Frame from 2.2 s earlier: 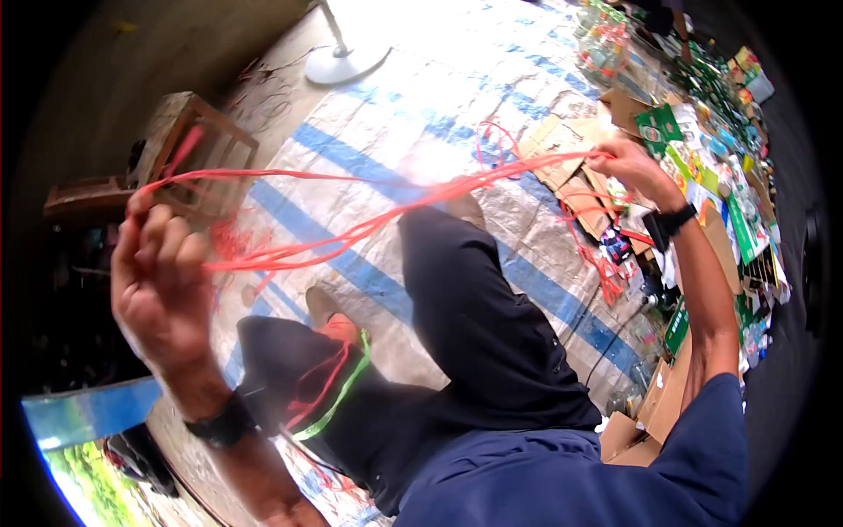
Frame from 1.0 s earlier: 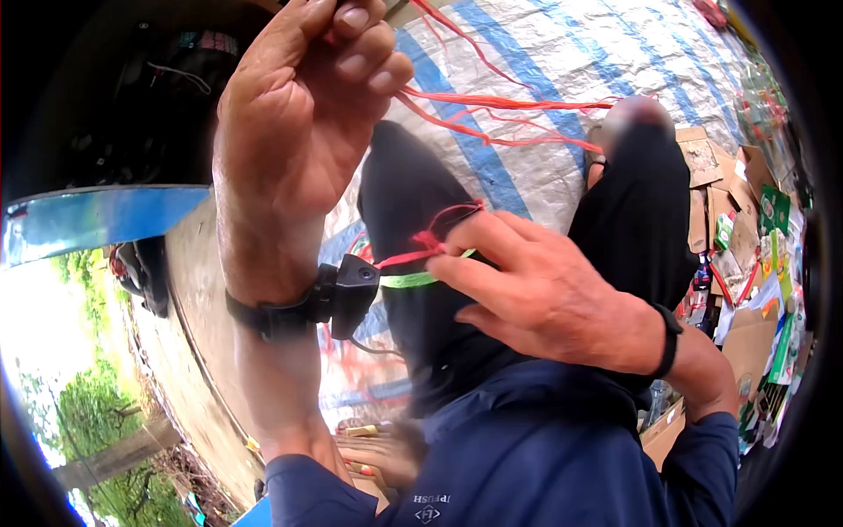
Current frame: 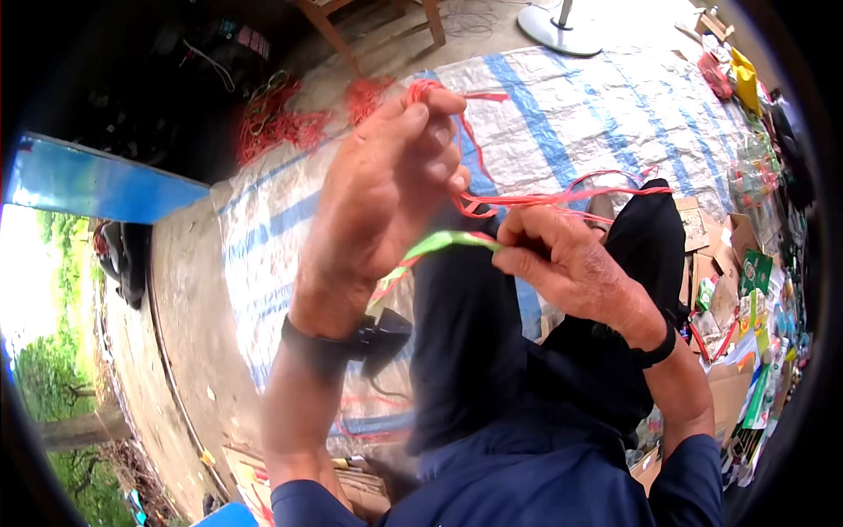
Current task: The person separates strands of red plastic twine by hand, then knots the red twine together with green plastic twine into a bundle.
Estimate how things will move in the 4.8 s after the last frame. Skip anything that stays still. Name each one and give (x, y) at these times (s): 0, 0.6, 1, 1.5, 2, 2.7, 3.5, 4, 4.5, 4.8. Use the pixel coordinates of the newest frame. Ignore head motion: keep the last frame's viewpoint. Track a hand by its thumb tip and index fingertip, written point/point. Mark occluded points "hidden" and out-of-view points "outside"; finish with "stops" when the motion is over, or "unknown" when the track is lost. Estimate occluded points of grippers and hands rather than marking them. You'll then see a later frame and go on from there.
red plastic twine strands: (494, 200) (563, 168) (584, 166) (561, 155) (558, 161) (553, 180) (558, 190) (566, 221) (542, 215) (540, 201)
green and red plastic twine length: (441, 241) (503, 224) (505, 213) (515, 209) (523, 203) (519, 203) (520, 207) (523, 202) (503, 198) (530, 249)
left hand: (412, 99)/(454, 99) (554, 121)/(570, 127) (560, 136)/(565, 133) (566, 155)/(567, 153) (564, 162)/(565, 174) (549, 177)/(554, 192) (555, 211)/(570, 205) (549, 199)/(568, 196) (530, 179)/(547, 177) (519, 155)/(531, 156)
right hand: (504, 256)/(518, 248) (574, 228)/(588, 220) (575, 214)/(588, 210) (581, 207)/(588, 204) (576, 197)/(577, 188) (569, 201)/(573, 199) (575, 201)/(566, 205) (586, 198)/(568, 209) (556, 189)/(540, 200) (550, 170)/(533, 188)

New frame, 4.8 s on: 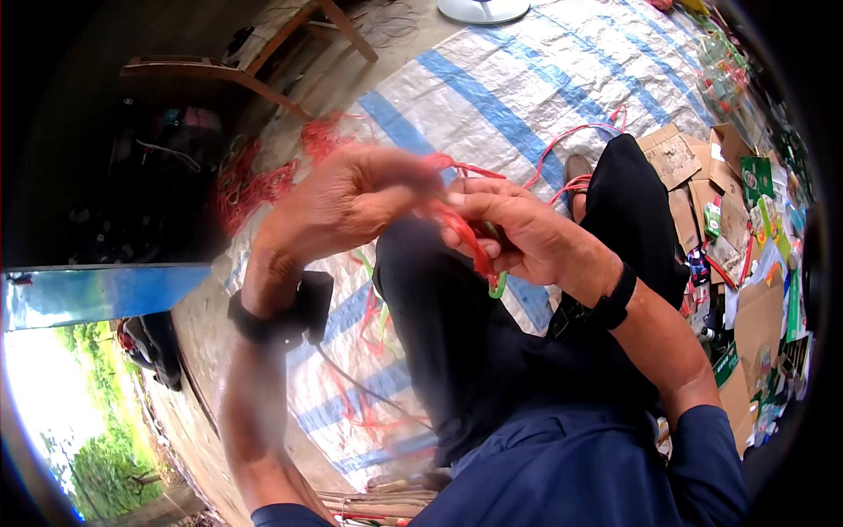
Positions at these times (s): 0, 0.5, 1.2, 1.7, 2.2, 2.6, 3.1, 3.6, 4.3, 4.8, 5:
red plastic twine strands: (458, 227) (461, 204) (464, 201) (473, 187) (481, 226) (468, 232) (456, 227) (462, 235) (449, 210) (473, 216) (477, 229)
green and red plastic twine length: (490, 257) (490, 214) (504, 231) (442, 214) (459, 223) (465, 216) (476, 226) (479, 245) (483, 239) (499, 243) (502, 239)
left hand: (419, 190)/(437, 183) (431, 171)/(446, 157) (448, 168)/(467, 160) (463, 174)/(475, 169) (472, 191)/(484, 189) (453, 195)/(469, 189) (446, 204)/(462, 196) (447, 208)/(463, 199) (450, 205)/(466, 197) (471, 207)/(480, 204) (473, 210)/(483, 209)
right hand: (457, 191)/(448, 215) (468, 175)/(470, 187) (472, 179)/(470, 193) (486, 174)/(482, 196) (480, 203)/(479, 235) (483, 246)/(477, 262) (489, 229)/(485, 208) (482, 221)/(478, 202) (491, 204)/(497, 210) (487, 220)/(489, 214) (496, 218)/(495, 212)

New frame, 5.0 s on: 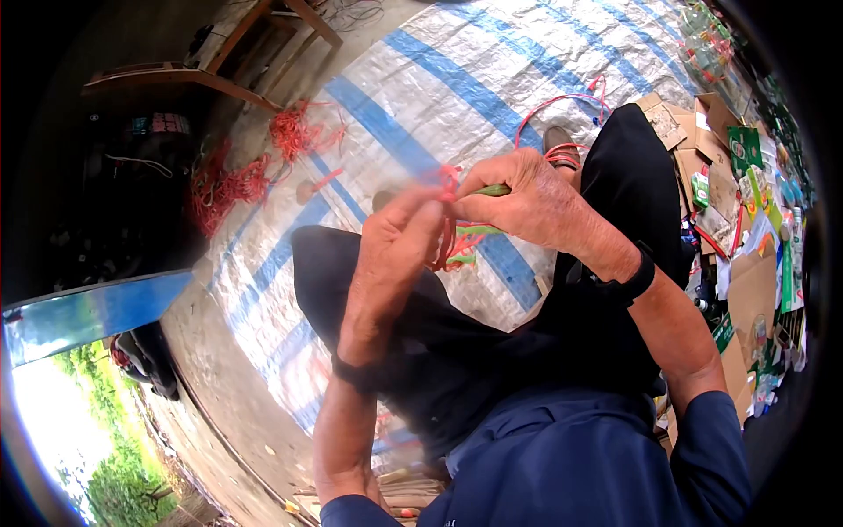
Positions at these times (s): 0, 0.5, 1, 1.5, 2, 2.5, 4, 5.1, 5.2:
red plastic twine strands: (445, 217) (449, 225) (450, 241) (431, 244) (409, 248) (401, 242) (418, 215) (458, 206) (453, 204)
green and red plastic twine length: (474, 227) (477, 205) (475, 197) (471, 185) (492, 116) (527, 74) (529, 65) (490, 129) (491, 125)
left hand: (438, 197)/(451, 194) (450, 207)/(457, 209) (449, 204)/(457, 214) (431, 198)/(443, 206) (389, 194)/(406, 203) (379, 191)/(395, 196) (394, 167)/(410, 173) (428, 141)/(442, 159) (424, 137)/(437, 155)
right hand: (466, 203)/(465, 197) (469, 209)/(465, 198) (469, 203)/(465, 195) (466, 187)/(469, 178) (537, 94)/(545, 90) (666, 27)/(645, 17) (670, 54)/(662, 32) (453, 264)/(453, 241) (450, 275)/(452, 254)

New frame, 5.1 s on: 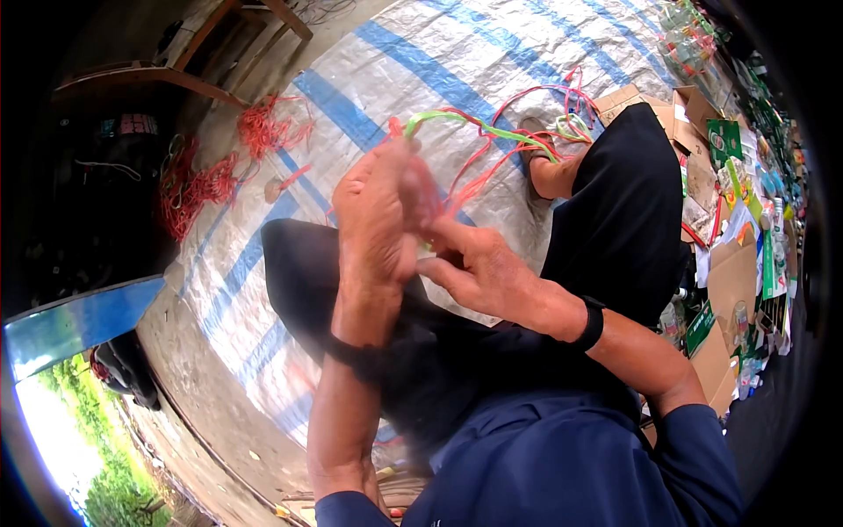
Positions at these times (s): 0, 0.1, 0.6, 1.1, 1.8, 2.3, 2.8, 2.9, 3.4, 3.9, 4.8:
red plastic twine strands: (432, 204) (427, 201) (436, 173) (440, 146) (463, 128) (437, 173) (438, 150) (435, 144) (439, 135) (430, 155) (400, 128)
green and red plastic twine length: (468, 120) (468, 116) (458, 98) (455, 103) (475, 176) (445, 233) (508, 135) (519, 135) (552, 104) (571, 95) (354, 251)
left hand: (399, 134)/(414, 154) (395, 131)/(408, 149) (356, 88)/(375, 92) (321, 87)/(341, 88) (336, 74)/(355, 70) (355, 72)/(367, 80) (335, 87)/(344, 97) (330, 89)/(339, 101) (325, 96)/(331, 103) (328, 100)/(333, 106) (277, 47)/(291, 46)
right hand: (428, 265)/(427, 240) (425, 276)/(426, 254) (474, 256)/(472, 229) (508, 224)/(523, 210) (547, 132)/(541, 124) (459, 230)/(435, 262) (652, 119)/(630, 150) (664, 113)/(650, 143) (709, 90)/(693, 105) (745, 113)/(719, 120) (307, 394)/(327, 384)

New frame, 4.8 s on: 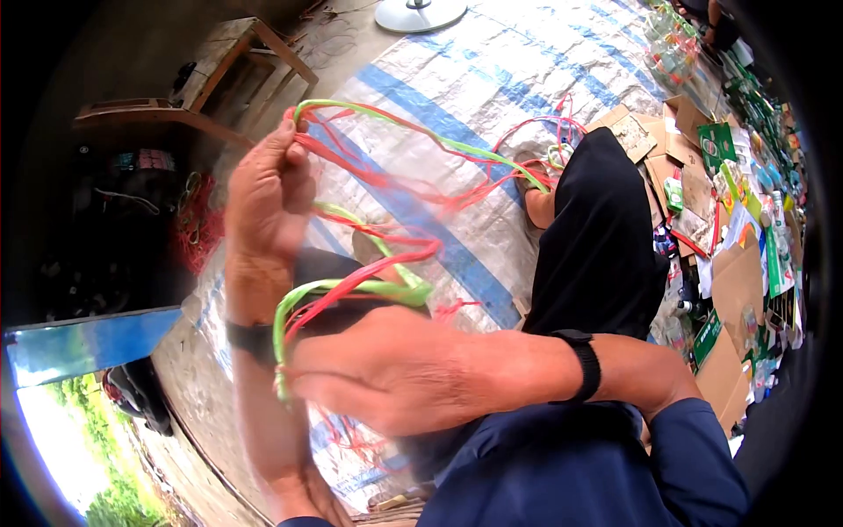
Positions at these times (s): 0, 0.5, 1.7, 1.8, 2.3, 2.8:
red plastic twine strands: (389, 180) (361, 176) (285, 195) (274, 203) (263, 233) (280, 247)
green and red plastic twine length: (349, 283) (305, 313) (259, 277) (264, 279) (261, 270) (280, 322)
left hand: (284, 115)/(295, 113) (236, 109)/(258, 114) (164, 164)/(181, 161) (162, 174)/(180, 169) (151, 206)/(168, 204) (189, 204)/(206, 208)
right hand: (310, 388)/(327, 384) (269, 420)/(281, 441) (227, 359)/(236, 359) (223, 362)/(229, 364) (327, 314)/(341, 308) (437, 372)/(422, 345)

